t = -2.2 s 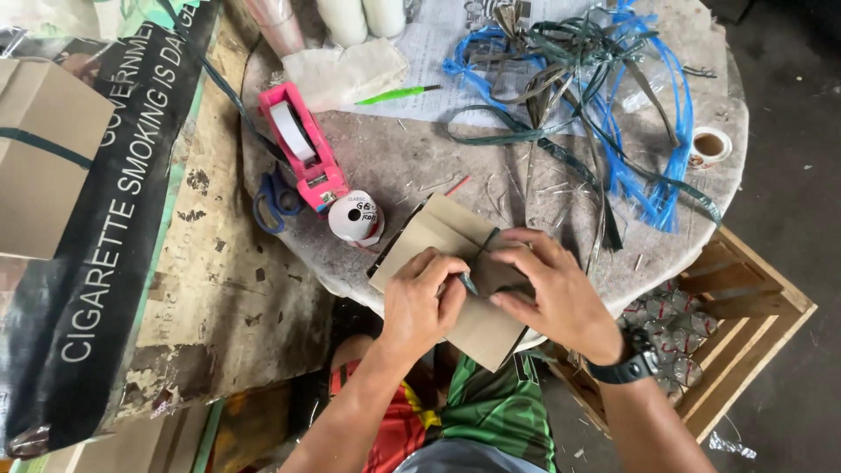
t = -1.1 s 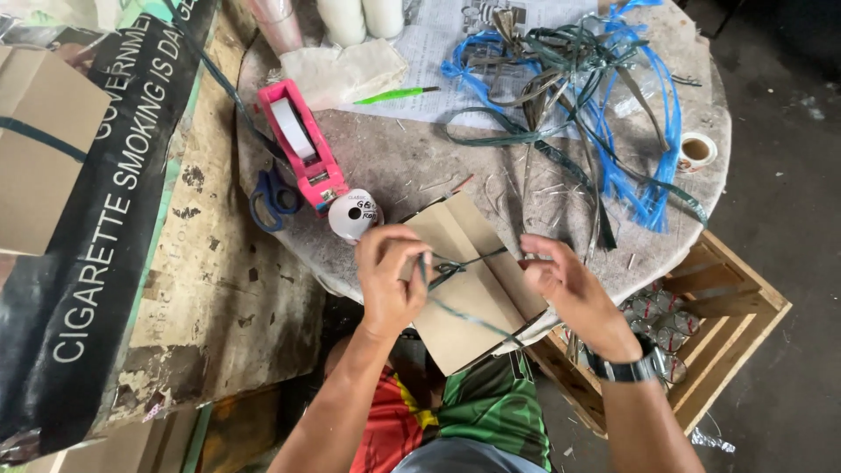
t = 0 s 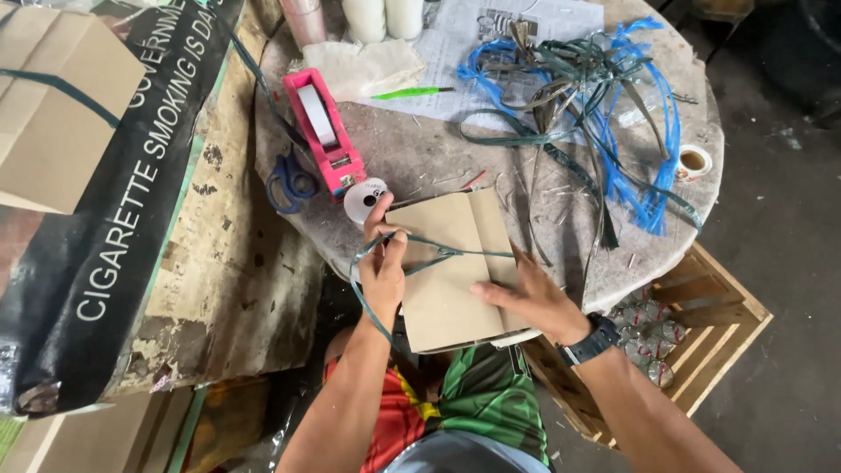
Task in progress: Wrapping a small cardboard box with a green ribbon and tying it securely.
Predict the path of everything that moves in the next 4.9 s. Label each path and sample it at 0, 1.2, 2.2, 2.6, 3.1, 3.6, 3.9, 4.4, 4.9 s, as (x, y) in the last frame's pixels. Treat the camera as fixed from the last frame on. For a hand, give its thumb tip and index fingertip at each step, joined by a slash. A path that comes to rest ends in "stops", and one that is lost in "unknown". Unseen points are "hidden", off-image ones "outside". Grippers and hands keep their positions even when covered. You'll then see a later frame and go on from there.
small cardboard box: (456, 271) (504, 223) (488, 258) (476, 247) stops
dark green ribbon: (444, 252) (508, 249) (493, 272) (481, 261) (470, 265) (476, 267) stops
left hand: (400, 232)/(406, 241) (466, 382)/(481, 393) (487, 214)/(474, 223) (477, 276)/(476, 275) (467, 280)/(464, 286) (480, 300)/(484, 298) (485, 305)/(493, 294) (481, 306)/(490, 302) (444, 273)/(449, 260)
right hand: (467, 287)/(500, 236) (539, 257)/(543, 218) (500, 267)/(525, 216) (507, 254)/(524, 215) (488, 284)/(489, 280) (486, 277)/(483, 268) (483, 270)/(484, 270) (488, 282)/(481, 276) (496, 250)/(491, 256)

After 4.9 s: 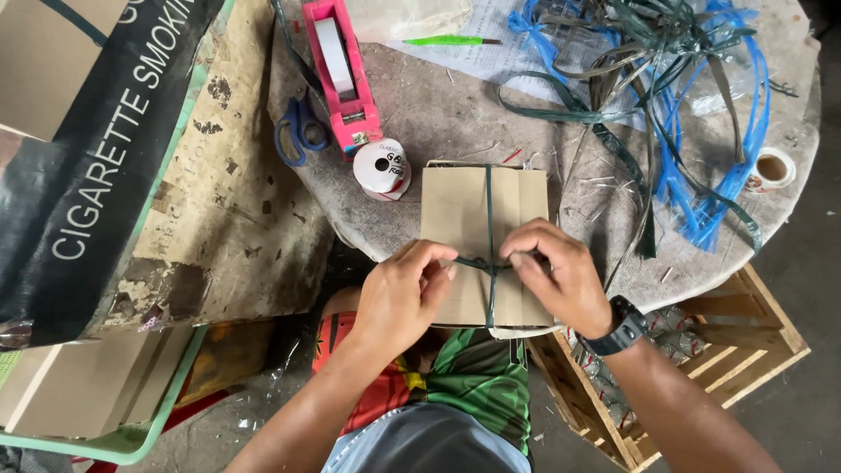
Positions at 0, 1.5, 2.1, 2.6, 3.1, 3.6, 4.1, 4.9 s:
dark green ribbon: (489, 265) (483, 249) (482, 246) (483, 245) (484, 252) (477, 249) stops
left hand: (447, 271)/(455, 257) (504, 186)/(486, 190) (503, 177)/(489, 171) (498, 165)/(476, 174) (490, 168)/(478, 155) (482, 228)/(457, 232) (504, 195)/(483, 202) (512, 185)/(487, 187)
right hand: (511, 256)/(504, 260) (497, 187)/(490, 176) (501, 190)/(501, 186) (511, 187)/(505, 169) (486, 243)/(495, 238) (493, 219)/(490, 198) (500, 175)/(479, 165) (504, 185)/(495, 176)

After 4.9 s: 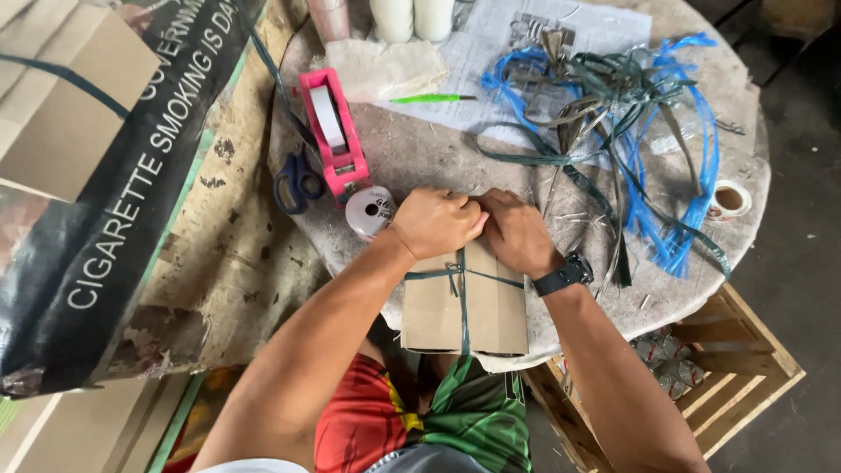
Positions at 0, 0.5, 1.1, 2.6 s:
left hand: (488, 214)/(466, 218) (485, 218)/(460, 222) (435, 247)/(427, 247) (431, 249)/(438, 243)
right hand: (483, 216)/(475, 208) (464, 274)/(472, 267) (466, 265)/(471, 263) (471, 259)/(472, 261)

